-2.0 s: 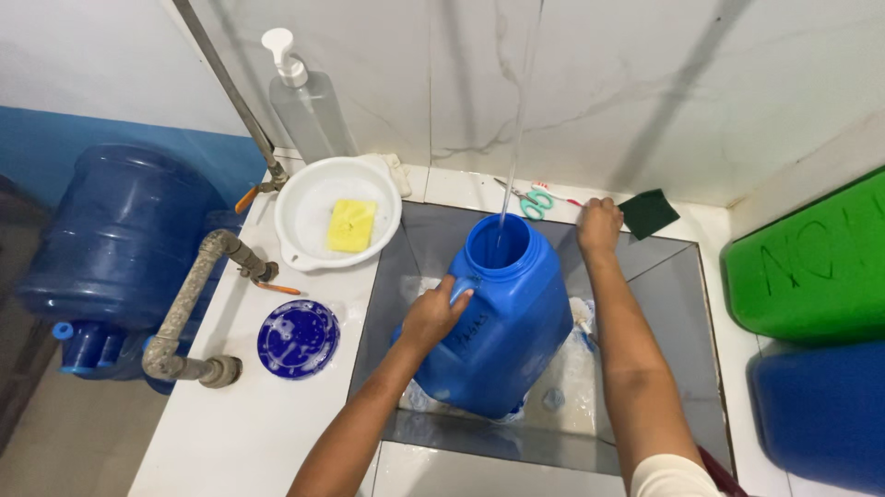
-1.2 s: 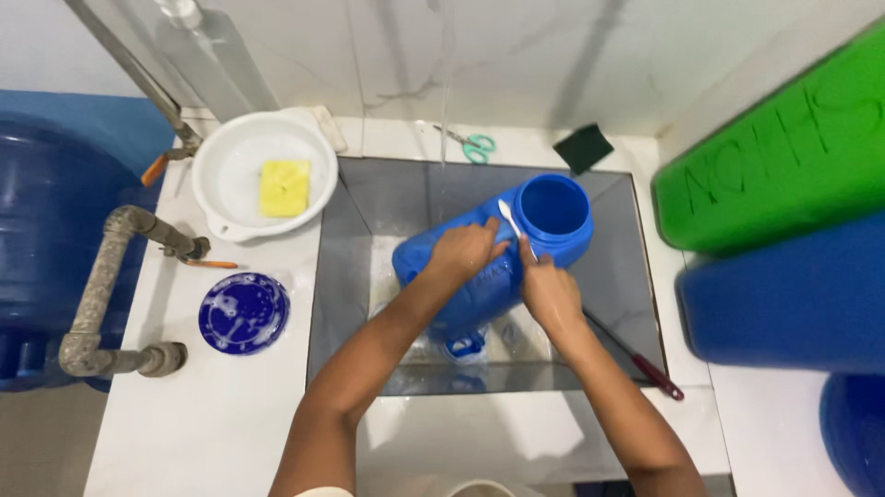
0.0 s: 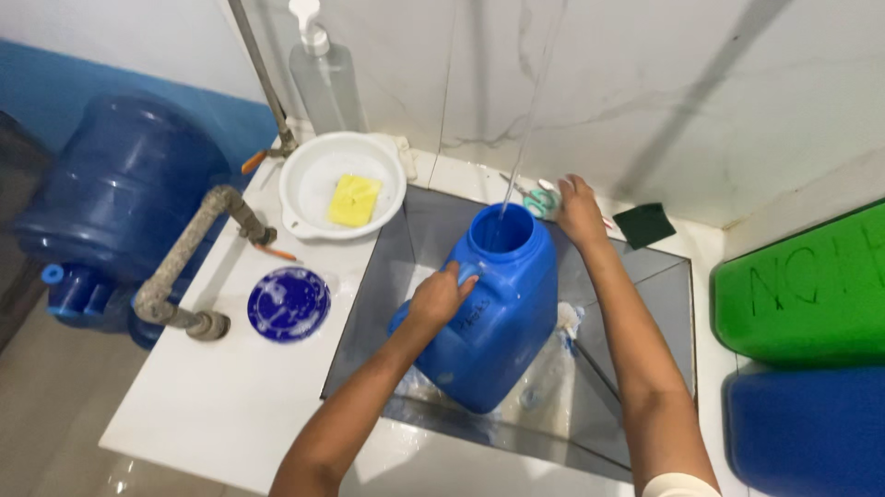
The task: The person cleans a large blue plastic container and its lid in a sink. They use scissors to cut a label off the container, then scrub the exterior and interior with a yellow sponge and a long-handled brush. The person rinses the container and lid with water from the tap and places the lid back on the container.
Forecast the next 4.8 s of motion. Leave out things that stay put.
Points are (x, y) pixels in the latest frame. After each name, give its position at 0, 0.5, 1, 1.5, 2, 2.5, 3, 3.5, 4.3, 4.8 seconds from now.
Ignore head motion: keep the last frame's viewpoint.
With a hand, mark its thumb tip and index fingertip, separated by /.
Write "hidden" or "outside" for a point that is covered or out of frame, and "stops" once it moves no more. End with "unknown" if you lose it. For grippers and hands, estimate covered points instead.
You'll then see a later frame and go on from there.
large blue plastic jerrycan: (487, 311) (474, 315) (486, 310) (500, 306) (483, 331) (472, 233) (423, 253) (432, 266) (401, 238) (436, 256)
red and white toothbrush: (570, 202) (585, 228) stops
left hand: (476, 278)/(454, 275) (452, 276)/(433, 282) (469, 285)/(454, 269) (508, 267)/(504, 245) (477, 281)/(476, 288) (373, 307)/(403, 308) (254, 373)/(300, 354) (258, 376)/(302, 364) (235, 356)/(277, 343) (269, 361)/(305, 352)
right hand: (563, 200)/(556, 186) (503, 207)/(495, 224) (500, 199)/(492, 209) (503, 196)/(494, 203) (481, 286)/(470, 244) (480, 130)/(499, 54) (526, 72)/(545, 51) (524, 89)/(543, 71) (511, 88)/(536, 70) (512, 92)/(542, 73)

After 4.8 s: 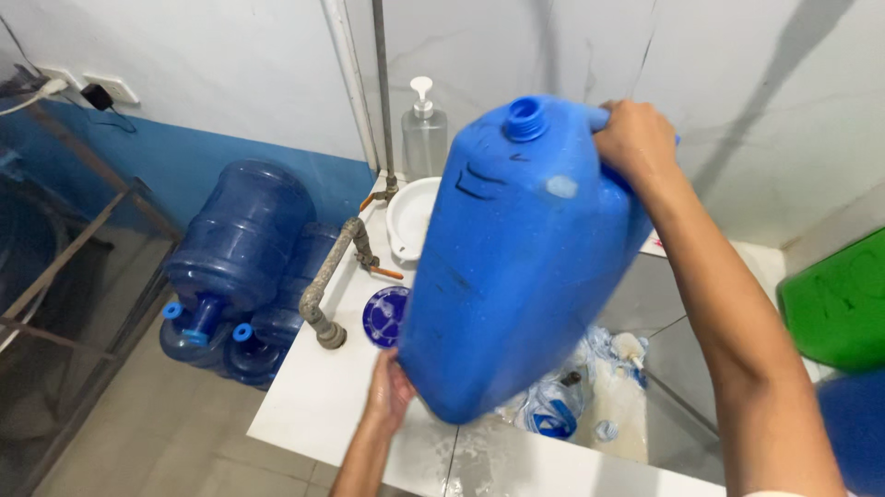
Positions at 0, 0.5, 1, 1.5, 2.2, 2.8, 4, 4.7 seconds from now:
large blue plastic jerrycan: (523, 260) (525, 285) (624, 297) (653, 273) (568, 331) (546, 320) (572, 324) (550, 337)
left hand: (385, 353)/(408, 350) (401, 366)/(422, 367) (511, 254)/(506, 223) (800, 240)/(777, 173) (562, 324)/(548, 308) (534, 293)/(520, 282) (553, 296)/(565, 290) (542, 315)/(527, 309)
right hand: (579, 137)/(597, 125) (572, 156)/(584, 143) (660, 245)/(673, 226) (660, 293)/(678, 275) (567, 300)/(566, 266) (565, 230)/(558, 239) (564, 232)/(557, 238) (527, 284)/(532, 293)

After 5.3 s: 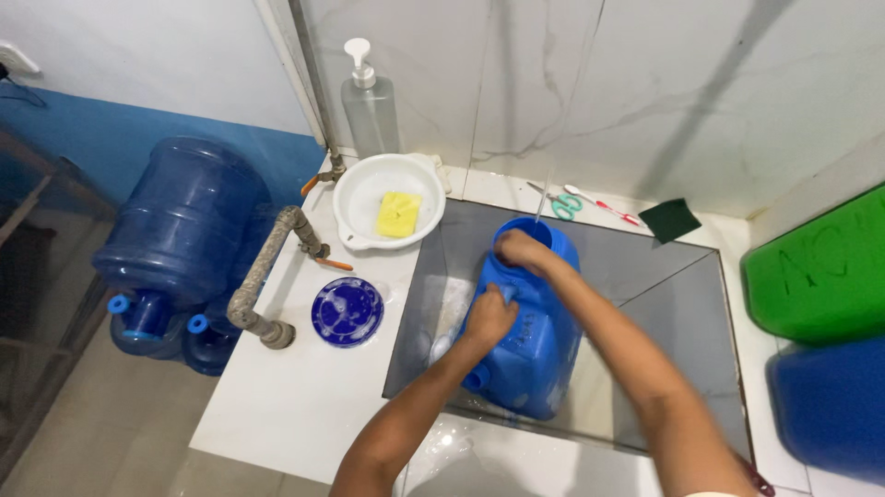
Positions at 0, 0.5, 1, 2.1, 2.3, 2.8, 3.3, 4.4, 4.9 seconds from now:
large blue plastic jerrycan: (526, 324) (523, 326) (498, 279) (679, 289) (673, 299) (664, 289) (662, 290) (670, 282) (681, 271)
orange tap lever: (335, 264) (335, 264) (335, 264) (305, 234) (309, 244) (306, 246) (308, 250) (332, 262) (332, 262)
left hand: (513, 301)/(494, 291) (447, 312)/(454, 310) (349, 374)/(388, 371) (290, 219)/(295, 227) (296, 227)/(299, 234) (304, 239)/(291, 225) (306, 241)/(291, 227) (349, 260)/(339, 241) (427, 252)/(432, 233)
right hand: (498, 247)/(495, 247) (507, 273)/(511, 233) (560, 145)/(561, 122) (568, 316)/(560, 302) (571, 314)/(564, 300) (576, 316)/(570, 302) (578, 317)/(572, 302) (571, 307)/(564, 293) (598, 320)/(587, 307)

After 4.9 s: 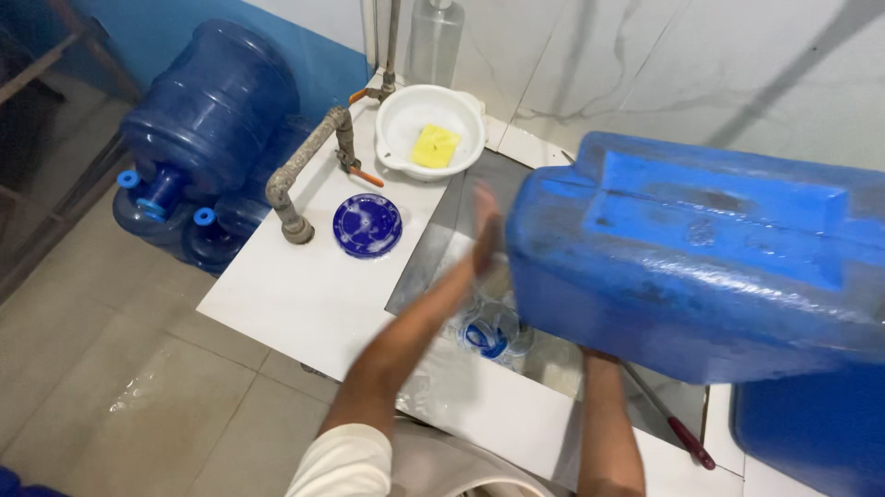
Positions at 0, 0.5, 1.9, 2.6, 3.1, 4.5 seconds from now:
large blue plastic jerrycan: (698, 255) (676, 312) (609, 353) stops
large dark blue round lid: (366, 225) (386, 217) (557, 220) (584, 192) (587, 188) (601, 238)
red and white toothbrush: hidden hidden (649, 184) (649, 184) (649, 184) (640, 218)
left hand: (466, 189)/(471, 175) (416, 242)/(389, 195) (537, 189)/(542, 195) (574, 202)/(580, 196) (569, 177)/(567, 165) (611, 198)/(604, 208)
right hand: (610, 284)/(601, 274) (747, 337)/(737, 326) (583, 167)/(571, 170) (592, 210)/(592, 202) (597, 202)/(610, 185) (634, 230)/(637, 225)

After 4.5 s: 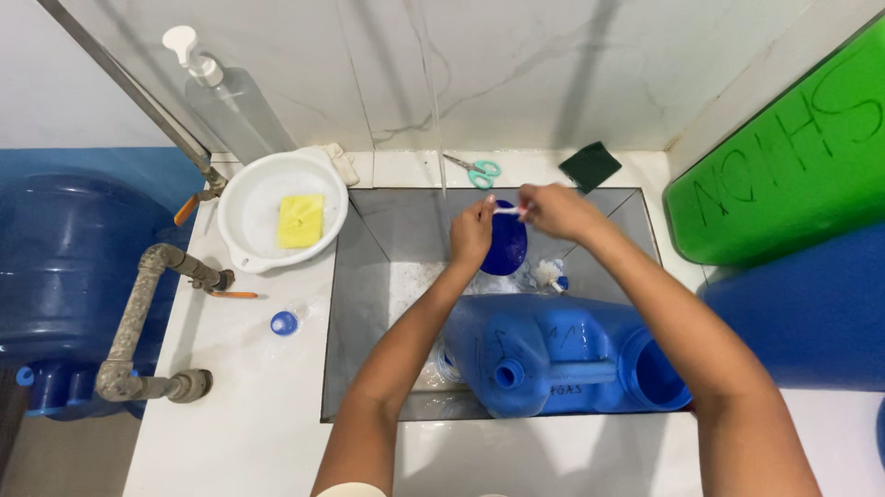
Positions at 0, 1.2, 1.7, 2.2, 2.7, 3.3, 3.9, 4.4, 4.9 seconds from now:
large dark blue round lid: (502, 237) (466, 229) (426, 219) (461, 208) (436, 188) (451, 175) (525, 195) (522, 215) (440, 210)
small blue screw cap: (283, 323) (283, 323) (283, 323) (283, 323) (283, 323) (295, 310) (460, 200) (460, 178) (423, 180)
red and white toothbrush: (523, 211) (513, 169) stops
left hand: (489, 197)/(491, 206) (436, 223)/(434, 208) (421, 235)/(424, 225) (443, 206)/(449, 199) (405, 208)/(398, 206) (307, 308)/(298, 297) (460, 196)/(462, 189) (465, 179)/(466, 169) (431, 190)/(427, 173)
right hand: (526, 221)/(527, 214) (524, 179)/(520, 158) (439, 185)/(433, 200) (438, 173)/(435, 179) (446, 240)/(416, 227) (455, 231)/(428, 221) (540, 193)/(535, 172) (556, 203)/(542, 198) (442, 188)/(441, 185)

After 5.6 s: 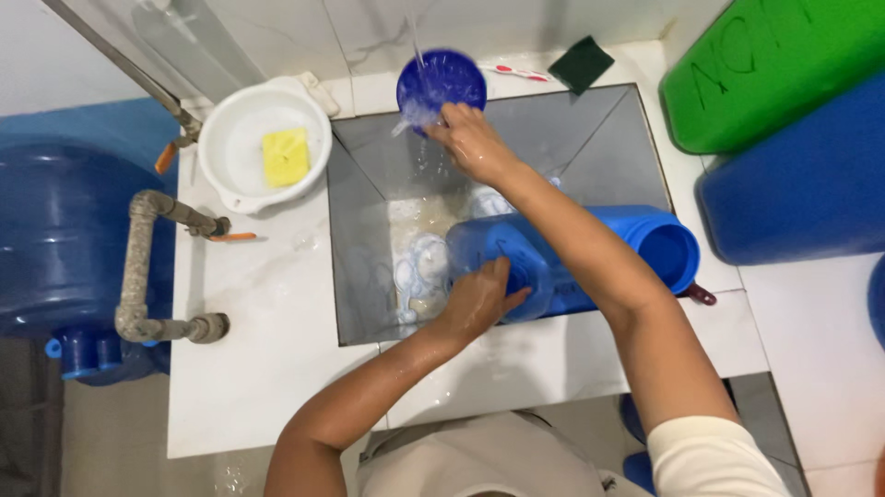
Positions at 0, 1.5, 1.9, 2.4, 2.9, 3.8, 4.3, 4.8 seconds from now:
large blue plastic jerrycan: (564, 262) (564, 262) (564, 262) (564, 262) (564, 262) (546, 252) (472, 214) (483, 188)
large dark blue round lid: (441, 91) (440, 91) (425, 113) (486, 128) (642, 176) (621, 243) (415, 143) (519, 108)
small blue screw cap: (512, 276) (525, 274) (519, 276) (519, 276) (519, 276) (465, 270) (423, 293) (381, 173)
left hand: (526, 292)/(501, 273) (533, 293)/(516, 276) (481, 237)/(477, 232) (450, 100)/(467, 105) (631, 148)/(632, 175) (551, 266)/(542, 249) (431, 206)/(412, 205) (463, 147)/(446, 130)
right hand: (449, 150)/(423, 140) (457, 152)/(428, 137) (436, 115)/(427, 104) (494, 84)/(492, 86) (625, 213)/(659, 134) (612, 207)/(675, 189) (435, 80)/(435, 92) (441, 86)/(437, 102)

